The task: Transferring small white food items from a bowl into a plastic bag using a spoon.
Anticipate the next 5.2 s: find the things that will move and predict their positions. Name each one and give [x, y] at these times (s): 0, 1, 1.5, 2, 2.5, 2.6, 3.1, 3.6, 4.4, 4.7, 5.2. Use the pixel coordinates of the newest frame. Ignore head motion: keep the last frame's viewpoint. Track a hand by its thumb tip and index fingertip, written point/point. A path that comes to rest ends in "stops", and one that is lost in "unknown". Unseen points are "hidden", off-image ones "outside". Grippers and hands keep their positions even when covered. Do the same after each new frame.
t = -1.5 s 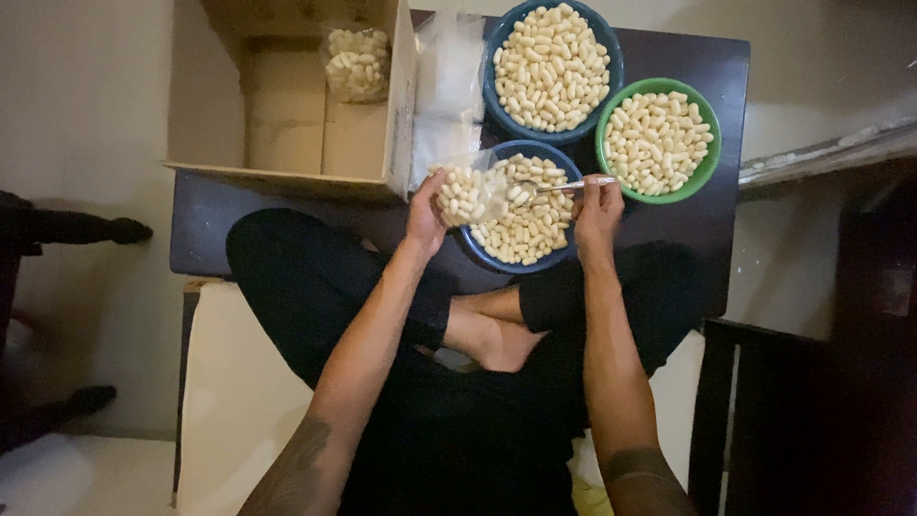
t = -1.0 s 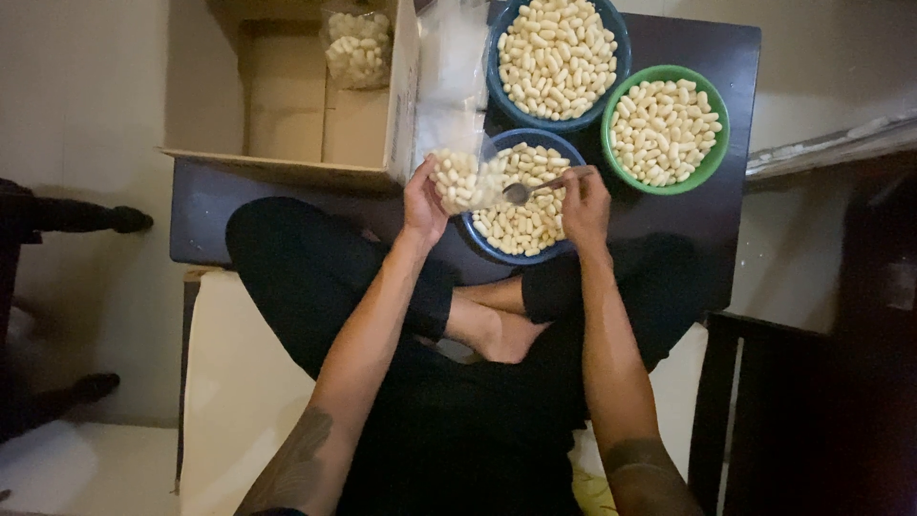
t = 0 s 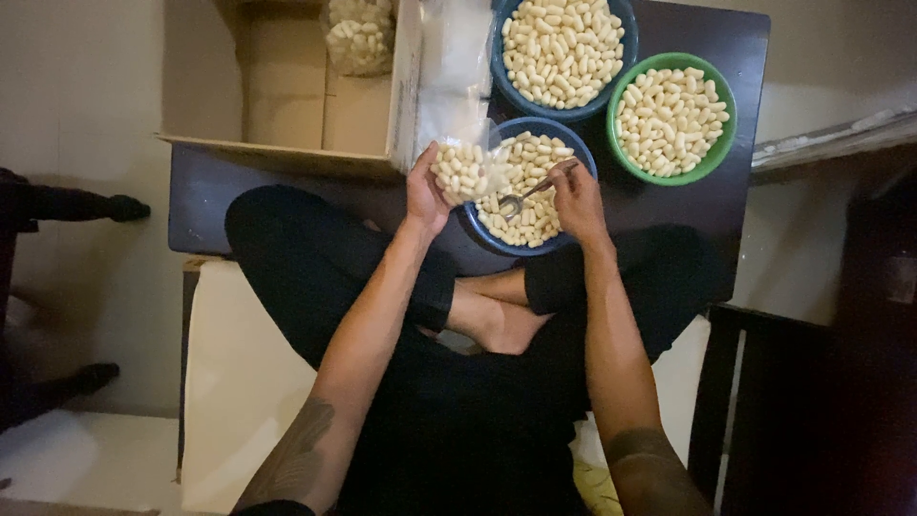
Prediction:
metal spoon: [536, 189] [538, 192] [585, 173] [549, 167] [537, 167] [535, 167] [570, 155] [554, 167] [569, 166] [587, 154] [555, 155]
left hand: [435, 139]/[459, 142] [436, 140]/[460, 143] [445, 141]/[465, 144] [459, 149]/[473, 147] [450, 137]/[485, 145] [451, 137]/[485, 147] [448, 137]/[469, 141] [438, 135]/[469, 139] [445, 140]/[473, 141] [445, 138]/[476, 139] [446, 137]/[486, 148]
right hand: [555, 169]/[552, 175] [558, 172]/[554, 175] [635, 160]/[623, 162] [585, 149]/[572, 155] [583, 168]/[570, 160] [594, 171]/[580, 161] [602, 146]/[592, 149] [580, 156]/[572, 159] [612, 158]/[601, 161] [641, 149]/[629, 150] [608, 160]/[591, 150]

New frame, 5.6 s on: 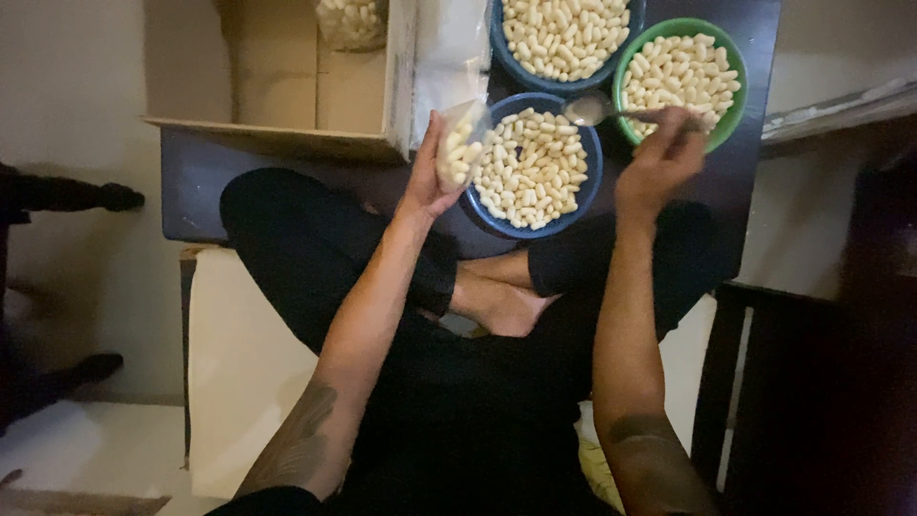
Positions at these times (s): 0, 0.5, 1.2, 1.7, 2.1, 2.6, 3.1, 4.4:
clear plastic bag of white food pieces: [460, 148] [453, 148] [454, 155] [470, 157] [477, 157] [468, 153] [470, 149] [476, 154]
metal spoon: [628, 113] [534, 158] [553, 149] [580, 128] [516, 145] [543, 158] [549, 156] [597, 145]
left hand: [443, 104]/[481, 110] [433, 97]/[472, 113] [449, 96]/[476, 128] [451, 112]/[484, 126] [462, 115]/[491, 127] [441, 101]/[478, 118] [434, 108]/[471, 122] [456, 116]/[479, 127]
right hand: [683, 122]/[665, 121] [548, 138]/[545, 145] [590, 130]/[581, 135] [638, 103]/[622, 112] [548, 121]/[536, 128] [570, 136]/[566, 140] [577, 144]/[570, 146] [647, 131]/[633, 134]

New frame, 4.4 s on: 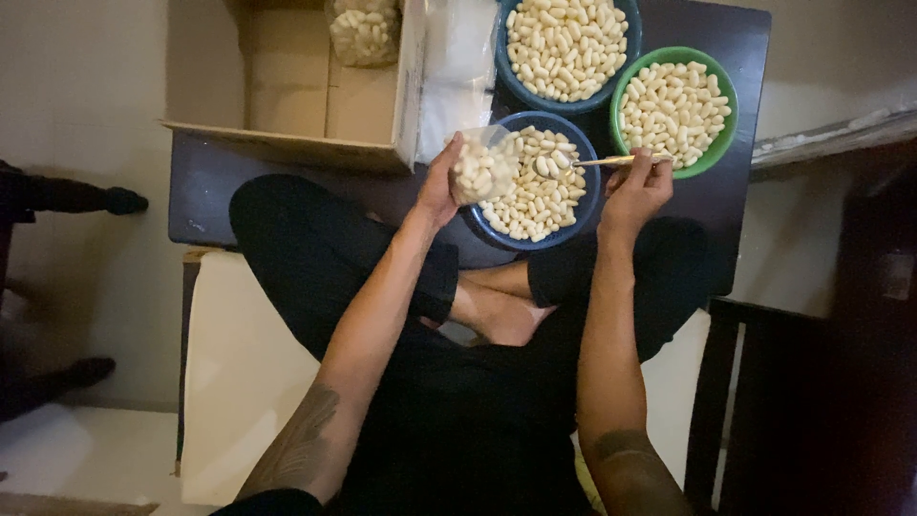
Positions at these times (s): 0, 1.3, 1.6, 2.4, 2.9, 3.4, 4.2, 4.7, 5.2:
metal spoon: [598, 162] [575, 165] [545, 177] [551, 175] [551, 178] [555, 176] stops
right hand: [646, 150]/[632, 153] [607, 157]/[598, 158] [573, 159]/[564, 163] [584, 161]/[575, 168] [580, 161]/[571, 169] [586, 159]/[578, 167] [596, 160]/[588, 172] [591, 162]/[581, 167] [588, 160]/[581, 164]

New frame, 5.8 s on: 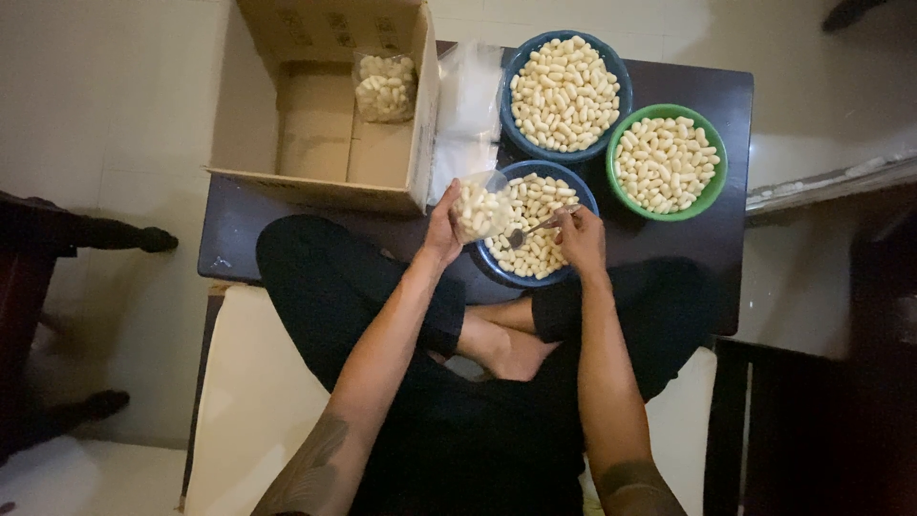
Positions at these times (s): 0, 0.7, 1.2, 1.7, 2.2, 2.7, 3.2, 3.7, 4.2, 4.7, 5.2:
metal spoon: [540, 225] [572, 207] [554, 214] [568, 204] [555, 190] [593, 178] [571, 211] [541, 222] [537, 223] [549, 217] [581, 203]
left hand: [457, 175]/[482, 184] [449, 169]/[474, 175] [450, 171]/[474, 177] [456, 174]/[479, 179] [470, 184]/[482, 179] [463, 184]/[480, 179] [460, 183]/[479, 182] [459, 185]/[473, 181] [456, 171]/[482, 175] [439, 162]/[478, 167] [461, 169]/[487, 178]
right hand: [557, 209]/[554, 215] [604, 200]/[596, 201] [579, 203]/[575, 206] [603, 197]/[597, 201] [588, 181]/[580, 184] [637, 180]/[624, 179] [602, 204]/[597, 207] [559, 211]/[556, 216] [551, 210]/[547, 217] [577, 206]/[570, 211] [630, 191]/[611, 197]

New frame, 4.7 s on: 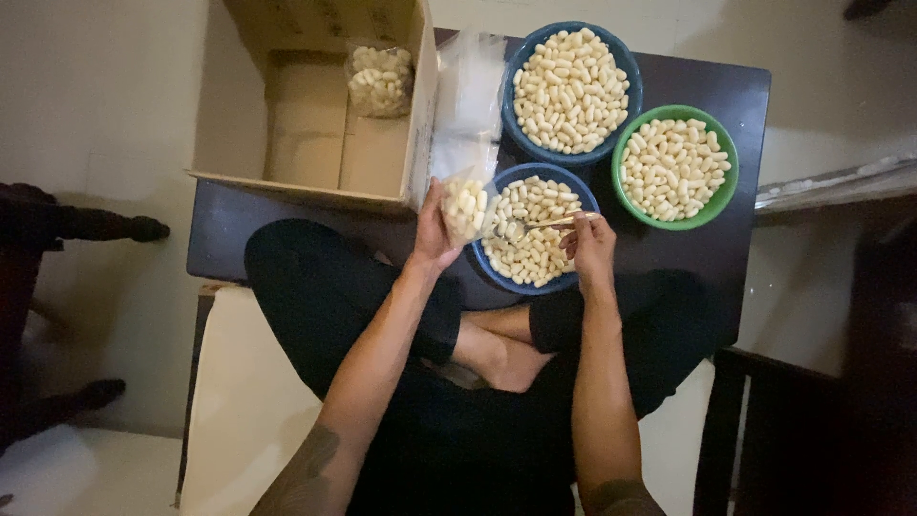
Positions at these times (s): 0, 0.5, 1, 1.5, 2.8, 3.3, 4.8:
clear plastic bag of white food pieces: [466, 206] [476, 208] [482, 215] [478, 212] [471, 213] [460, 217] [465, 224]
metal spoon: [549, 224] [582, 214] [542, 203] [585, 199] [550, 215] [554, 212] [570, 212]
left hand: [434, 168]/[475, 174] [457, 175]/[485, 184] [466, 181]/[492, 186] [442, 175]/[485, 179] [435, 168]/[478, 183] [448, 165]/[470, 206] [449, 182]/[479, 208]
right hand: [578, 214]/[571, 219] [634, 204]/[614, 209] [590, 193]/[567, 200] [643, 202]/[617, 201] [582, 206]/[571, 206] [586, 207]/[575, 207] [611, 211]/[599, 212]

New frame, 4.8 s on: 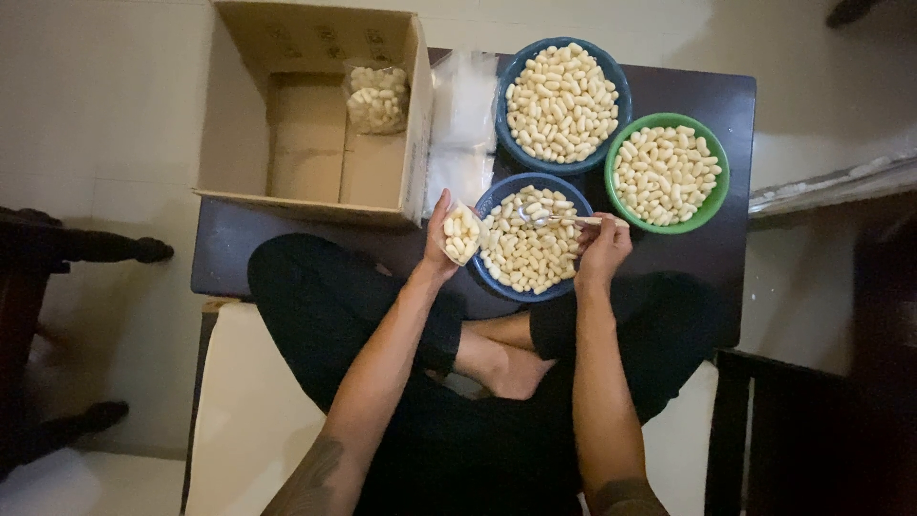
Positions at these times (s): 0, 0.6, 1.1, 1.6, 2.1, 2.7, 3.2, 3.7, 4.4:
clear plastic bag of white food pieces: [463, 232] [458, 233] [465, 236] [482, 223] [484, 221] [480, 217] [480, 220] [474, 226] [456, 235]
metal spoon: [566, 218] [565, 219] [562, 219] [584, 219] [536, 234] [568, 226] [546, 229] [543, 234] [564, 228]
left hand: [446, 192]/[476, 217] [439, 192]/[480, 214] [451, 177]/[493, 223] [464, 220]/[479, 196] [466, 218]/[475, 194] [467, 222]/[474, 197] [459, 208]/[475, 198] [454, 201]/[479, 201] [445, 193]/[476, 209]
right hand: [606, 216]/[594, 216] [603, 215]/[592, 216] [602, 214]/[591, 217] [632, 216]/[618, 217] [569, 236]/[552, 231] [606, 220]/[594, 222] [572, 220]/[565, 219] [573, 223]/[565, 226] [598, 223]/[588, 223]

